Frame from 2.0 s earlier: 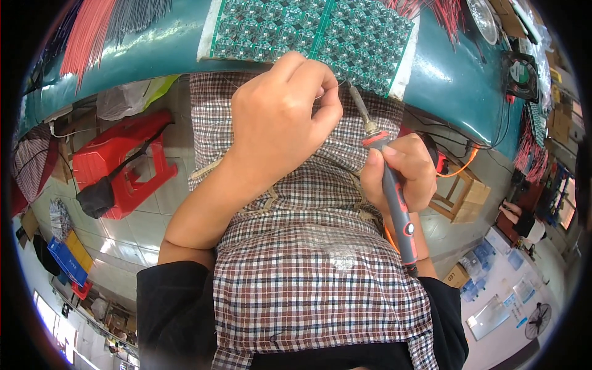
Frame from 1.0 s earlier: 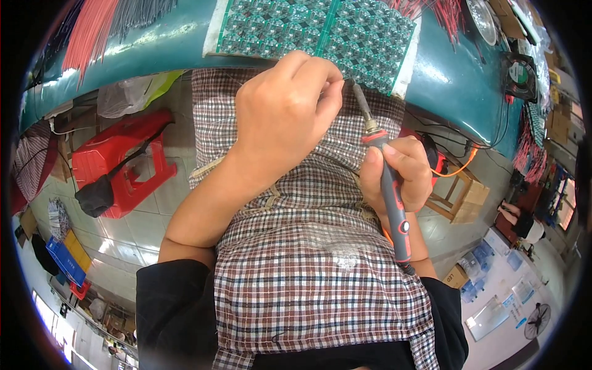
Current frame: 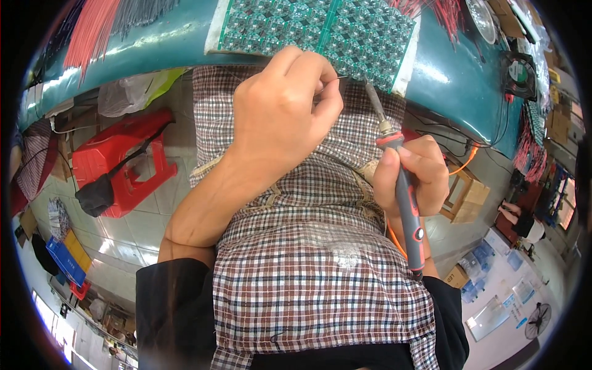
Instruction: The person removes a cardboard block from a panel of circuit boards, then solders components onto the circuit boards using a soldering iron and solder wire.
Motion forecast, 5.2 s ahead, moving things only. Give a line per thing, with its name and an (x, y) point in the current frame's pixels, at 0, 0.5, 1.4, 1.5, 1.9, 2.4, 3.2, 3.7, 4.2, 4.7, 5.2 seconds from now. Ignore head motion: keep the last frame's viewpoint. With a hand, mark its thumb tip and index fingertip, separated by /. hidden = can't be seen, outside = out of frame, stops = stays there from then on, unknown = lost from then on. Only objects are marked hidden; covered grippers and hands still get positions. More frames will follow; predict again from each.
grey and red soldering iron: (401, 174) (404, 160) (393, 157) (405, 161) (421, 149) (409, 145) (428, 138) (418, 130) (433, 137) (432, 118) (418, 112)
thin solder wire: (339, 78) (346, 63) (352, 64) (339, 69) (351, 47) (354, 48) (358, 27) (356, 28) (353, 36) (364, 19) (364, 24)
left hand: (331, 89)/(325, 86) (338, 69)/(333, 67) (340, 69)/(336, 64) (338, 69)/(335, 65) (342, 53)/(336, 53) (345, 55)/(336, 52) (344, 42)/(344, 36) (341, 41)/(341, 36) (346, 42)/(336, 39) (348, 27)/(346, 21) (348, 28)/(344, 24)
right hand: (379, 148)/(403, 153) (381, 126)/(405, 131) (366, 122)/(390, 126) (378, 129)/(403, 135) (396, 116)/(420, 122) (380, 112)/(407, 117) (399, 102)/(427, 107) (387, 98)/(417, 103) (403, 103)/(432, 111) (402, 84)/(432, 90) (390, 80)/(417, 85)

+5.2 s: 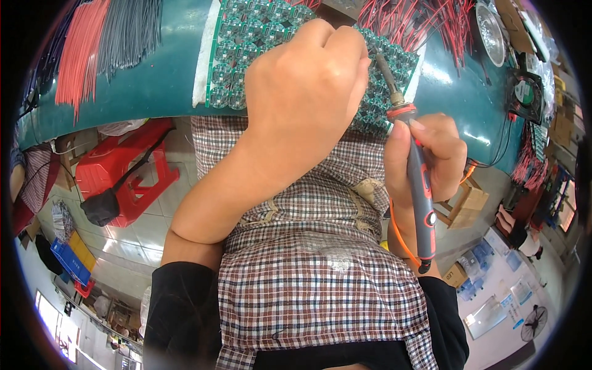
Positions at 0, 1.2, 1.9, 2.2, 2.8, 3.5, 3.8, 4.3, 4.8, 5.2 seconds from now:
grey and red soldering iron: (413, 154) (406, 151) (405, 177) (403, 170) (399, 174) (392, 182) (389, 180) (389, 198) (382, 194) (390, 199)
thin solder wire: (369, 58) (350, 51) (340, 80) (345, 73) (343, 75) (340, 88) (343, 90) (330, 107) (334, 102) (332, 109)
left hand: (352, 62)/(349, 58) (332, 58)/(333, 53) (324, 82)/(325, 79) (326, 78)/(327, 74) (326, 78)/(328, 74) (324, 93)/(324, 91) (324, 93)/(325, 89) (315, 116)/(311, 117) (317, 106)/(318, 104) (321, 118)/(319, 116)
right hand: (390, 118)/(416, 128) (376, 117)/(406, 123) (381, 148)/(410, 156) (377, 138)/(405, 144) (373, 145)/(400, 151) (368, 153)/(396, 162) (363, 151)/(391, 159) (369, 173)/(397, 181) (359, 164)/(385, 172) (368, 175)/(394, 182)

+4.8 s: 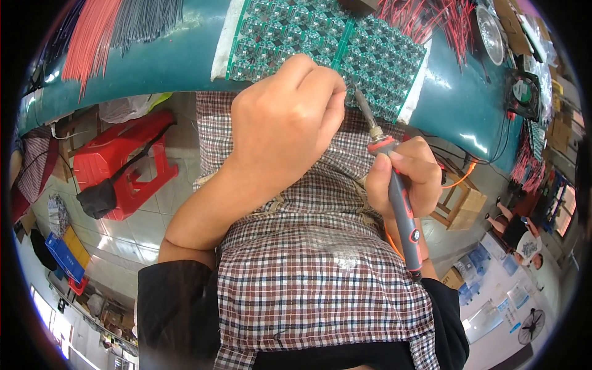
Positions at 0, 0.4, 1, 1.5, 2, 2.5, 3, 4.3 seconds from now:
grey and red soldering iron: (394, 180) (402, 185) (389, 190) (388, 190) (388, 192) (379, 189) (380, 188) (382, 175)
thin solder wire: (347, 90) (346, 96) (341, 102) (344, 109) (330, 99) (334, 98) (328, 99) (342, 82)
left hand: (329, 93)/(332, 91) (334, 105)/(333, 101) (324, 107)/(328, 104) (333, 116)/(331, 115) (317, 104)/(319, 101) (325, 107)/(322, 103) (317, 103)/(316, 101) (330, 86)/(327, 82)
right hand: (370, 151)/(397, 158) (379, 162)/(406, 167) (370, 165)/(394, 170) (367, 165)/(393, 169) (366, 167)/(391, 172) (354, 161)/(381, 167) (357, 162)/(385, 168) (356, 144)/(380, 150)

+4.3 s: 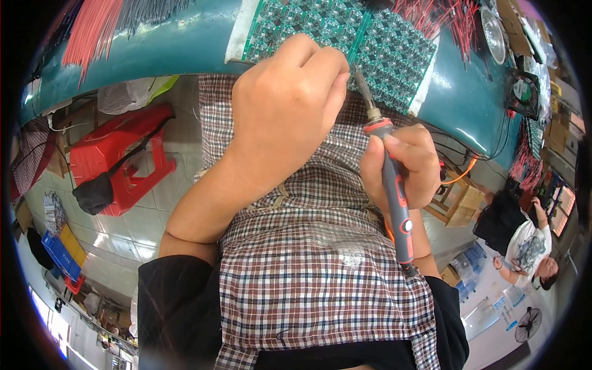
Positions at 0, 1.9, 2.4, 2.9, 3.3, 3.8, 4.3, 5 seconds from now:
grey and red soldering iron: (389, 166) (397, 157) (419, 164) (405, 172) (390, 169) (419, 164) (409, 154) (431, 150)
thin solder wire: (350, 73) hidden (341, 60) (345, 74) (347, 72) (349, 63) (355, 57) (354, 47)
right hand: (363, 135)/(388, 141) (370, 121)/(397, 126) (395, 131)/(422, 139) (381, 140)/(407, 148) (366, 138)/(389, 144) (397, 131)/(419, 142) (383, 122)/(408, 129) (405, 118)/(433, 128)

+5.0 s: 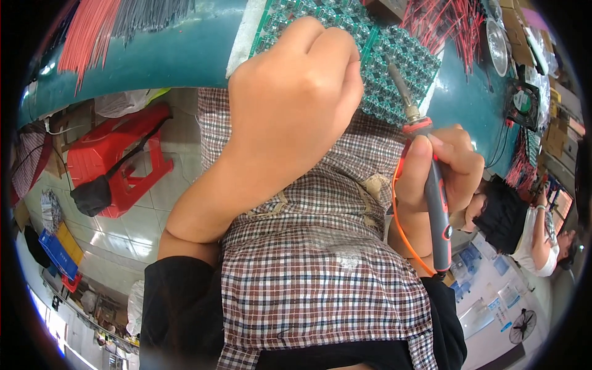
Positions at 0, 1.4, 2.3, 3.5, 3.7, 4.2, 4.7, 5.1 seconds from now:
grey and red soldering iron: (430, 167) (410, 152) (429, 154) (418, 144) (422, 141) (428, 149) (418, 139) (400, 140)
thin solder wire: (360, 61) (361, 55) (364, 48) (373, 44) (371, 42) (349, 36) (346, 32) (349, 35)
left hand: (341, 64)/(343, 62) (343, 59)/(343, 54) (344, 52)/(346, 48) (355, 47)/(354, 42) (353, 47)/(352, 42) (329, 42)/(333, 37) stops
right hand: (407, 135)/(434, 146) (382, 120)/(412, 126) (406, 123)/(431, 134) (388, 104)/(416, 111) (392, 105)/(419, 111) (401, 116)/(429, 124) (385, 101)/(416, 108) (364, 103)/(399, 106)

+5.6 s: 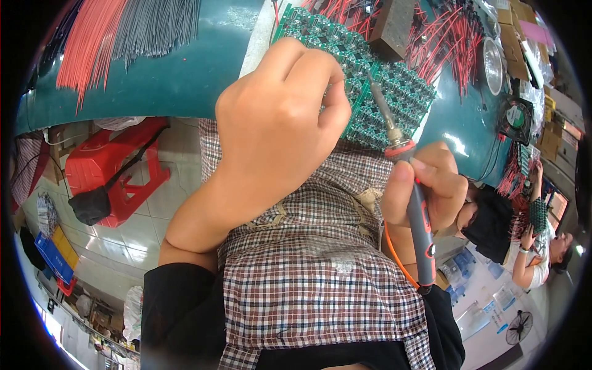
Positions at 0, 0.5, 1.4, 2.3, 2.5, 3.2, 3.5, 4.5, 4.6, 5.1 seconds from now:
grey and red soldering iron: (412, 183) (400, 181) (411, 186) (380, 185) (396, 190) (392, 188) (393, 186) (377, 199) (374, 196) (392, 208)
thin solder wire: (342, 80) (347, 81) (343, 87) (344, 92) (344, 95) (344, 93) (345, 92) (338, 109) (338, 109) (329, 121)
left hand: (326, 82)/(331, 80) (330, 87)/(332, 83) (328, 90)/(331, 86) (324, 94)/(326, 92) (327, 96)/(330, 93) (327, 96)/(330, 93) (327, 94)/(330, 91) (323, 112)/(324, 111) (326, 110)/(326, 107) (318, 119)/(322, 119)
right hand: (388, 158)/(421, 166) (372, 151)/(403, 157) (386, 162)/(418, 170) (354, 158)/(383, 163) (370, 170)/(400, 176) (368, 158)/(397, 167) (370, 159)/(398, 166) (357, 173)/(381, 179) (354, 172)/(378, 178) (370, 185)/(398, 193)

